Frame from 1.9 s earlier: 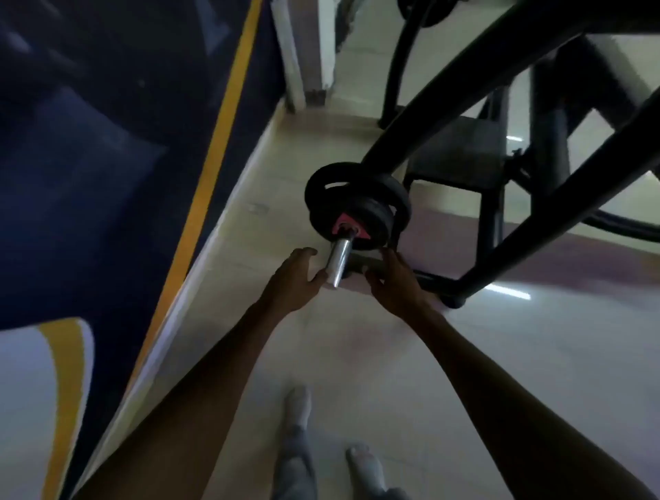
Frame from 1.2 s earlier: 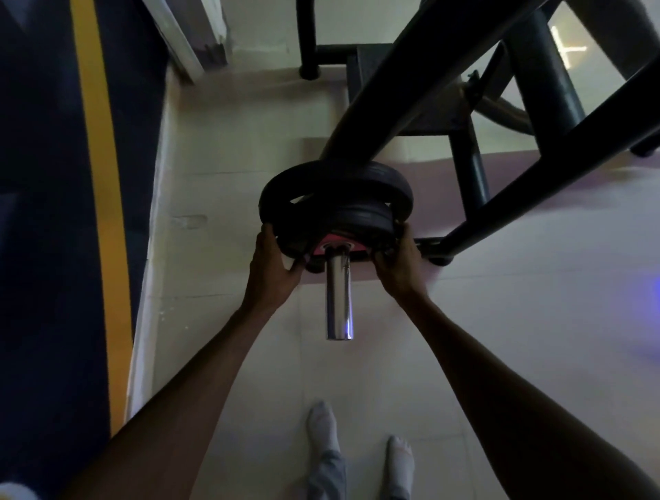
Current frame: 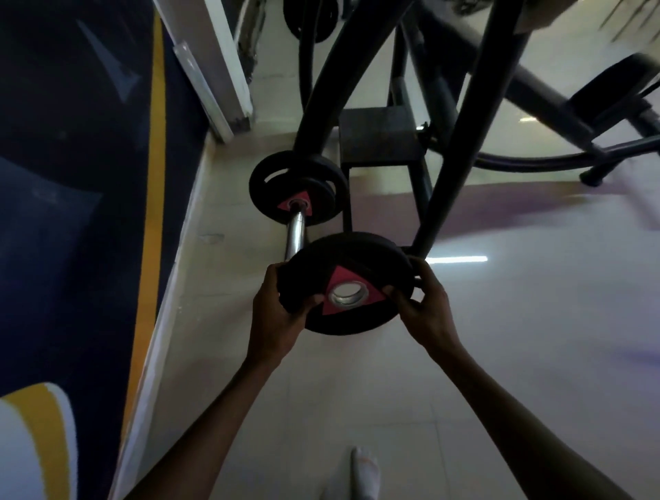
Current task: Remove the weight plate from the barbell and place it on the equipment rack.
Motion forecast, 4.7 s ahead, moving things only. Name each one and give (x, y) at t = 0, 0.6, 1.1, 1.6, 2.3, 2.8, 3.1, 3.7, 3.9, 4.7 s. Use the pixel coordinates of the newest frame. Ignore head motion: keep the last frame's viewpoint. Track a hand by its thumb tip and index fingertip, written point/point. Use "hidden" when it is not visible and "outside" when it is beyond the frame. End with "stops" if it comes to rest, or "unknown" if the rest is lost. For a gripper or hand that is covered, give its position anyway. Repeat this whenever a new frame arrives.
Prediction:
small black weight plate with pink triangle: (348, 289) outside outside outside outside outside outside stops
left hand: (323, 296)/(298, 268) outside/(615, 218) outside outside outside outside outside (318, 189)/(299, 183) (271, 207)/(259, 199) (278, 213)/(260, 191)
right hand: (388, 287)/(396, 260) outside outside outside outside outside outside (399, 182)/(406, 155) (335, 201)/(338, 184) (316, 207)/(326, 184)

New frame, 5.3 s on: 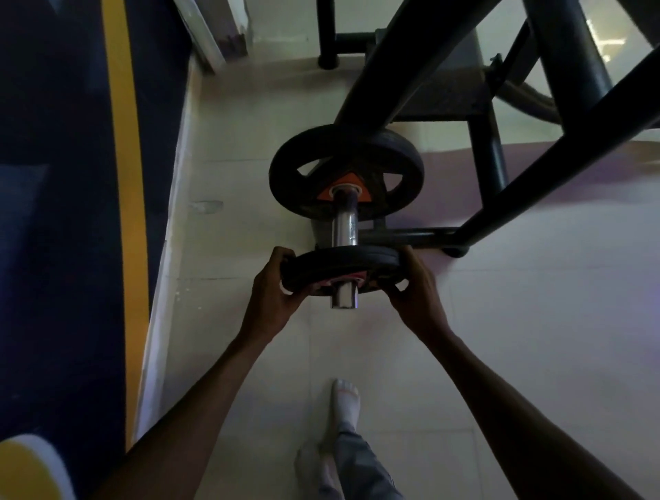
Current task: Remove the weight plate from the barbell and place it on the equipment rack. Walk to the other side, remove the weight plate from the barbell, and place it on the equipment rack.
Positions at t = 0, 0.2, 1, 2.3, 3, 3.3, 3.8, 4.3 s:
small black weight plate with pink triangle: (343, 271) (343, 311) hidden hidden hidden hidden hidden hidden
left hand: (321, 285)/(296, 261) (320, 323)/(295, 299) unknown
right hand: (377, 279)/(385, 254) (383, 318)/(389, 297) unknown

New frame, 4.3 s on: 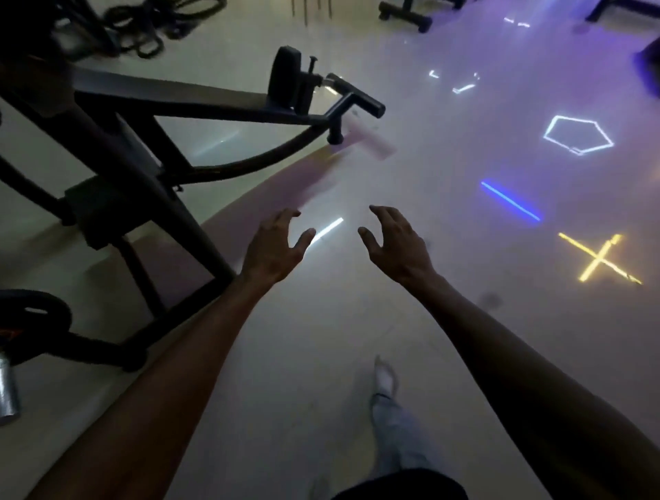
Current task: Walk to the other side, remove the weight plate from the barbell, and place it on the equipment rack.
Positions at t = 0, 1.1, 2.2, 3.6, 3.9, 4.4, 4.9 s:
left hand: (312, 229)/(298, 213) (439, 42)/(428, 38) outside outside outside outside outside
right hand: (364, 228)/(374, 207) (463, 51)/(473, 44) outside outside outside outside outside

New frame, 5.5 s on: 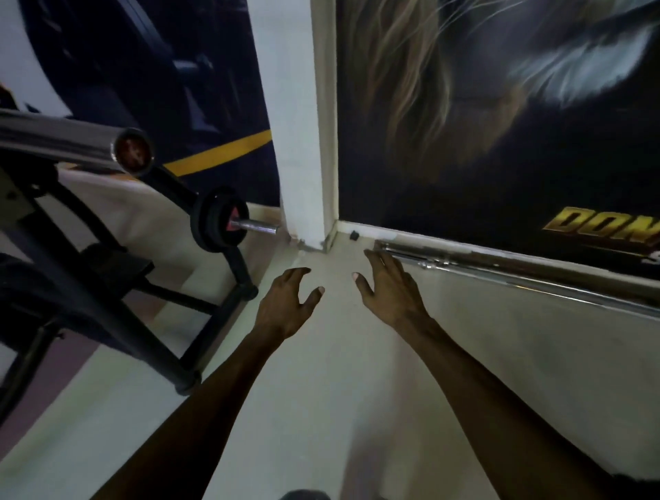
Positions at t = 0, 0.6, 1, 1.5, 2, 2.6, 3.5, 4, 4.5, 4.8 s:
small black weight plate with pink triangle: (227, 220) (227, 220) (227, 220) (230, 219) (241, 224) (285, 233) (294, 170) (204, 160) (100, 151) (12, 127)
left hand: (322, 286)/(308, 269) (285, 209)/(272, 214) (250, 204)/(240, 202) (236, 225)/(216, 226) (240, 228)/(224, 231) (279, 243)/(273, 240) (303, 170)/(273, 168) (202, 173)/(147, 161) (68, 156)/outside outside
right hand: (359, 272)/(370, 250) (301, 196)/(301, 185) (262, 187)/(257, 179) (243, 206)/(237, 196) (254, 214)/(245, 203) (295, 222)/(288, 212) (311, 147)/(291, 113) (241, 132)/(221, 68) (143, 123)/(122, 50) (56, 100)/(32, 25)

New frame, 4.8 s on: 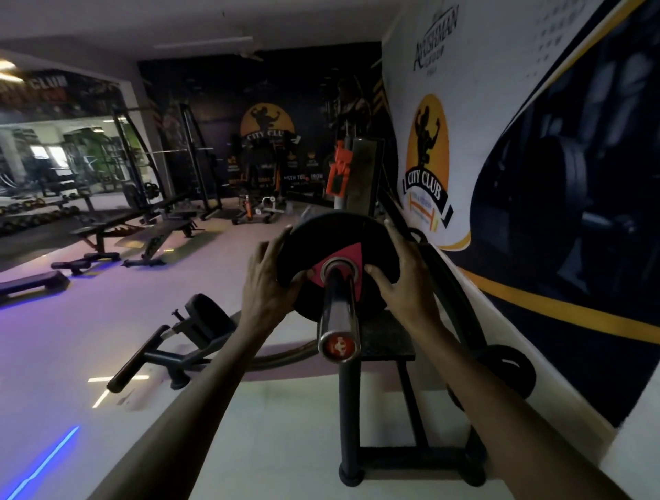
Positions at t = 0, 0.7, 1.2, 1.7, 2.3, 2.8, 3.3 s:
small black weight plate with pink triangle: (338, 268) (338, 235) (341, 226) stops
left hand: (308, 274)/(287, 231) (319, 244)/(299, 214) (336, 324)/(331, 295) (501, 421)/(480, 402) (544, 414)/(527, 404) (495, 398)/(476, 380) (490, 398)/(462, 380)
right hand: (366, 265)/(390, 220) (359, 236)/(379, 202) (384, 302)/(401, 275) (544, 424)/(544, 406) (587, 424)/(586, 407) (530, 397)/(534, 370) (514, 391)/(523, 373)

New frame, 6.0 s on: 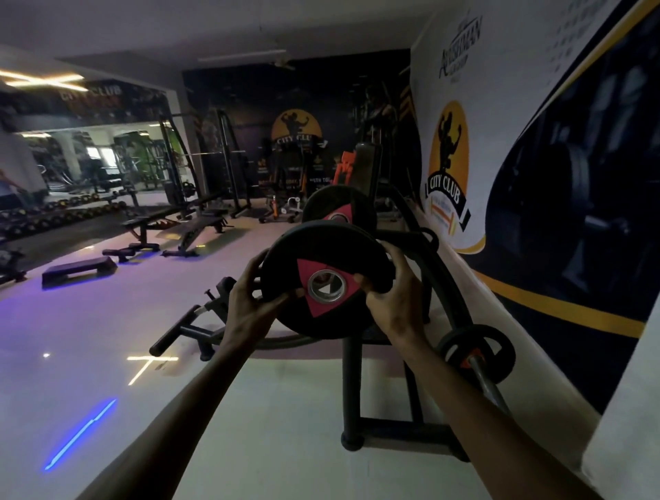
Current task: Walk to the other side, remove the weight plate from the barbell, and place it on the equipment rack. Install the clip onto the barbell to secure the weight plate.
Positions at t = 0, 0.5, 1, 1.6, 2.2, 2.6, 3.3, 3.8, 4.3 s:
small black weight plate with pink triangle: (327, 282) (327, 261) (327, 244) (337, 222) stops
orange barbell collar clip: (343, 169) (343, 169) (343, 169) (343, 169) (340, 169) (342, 171) (323, 174) (328, 218) (329, 277)

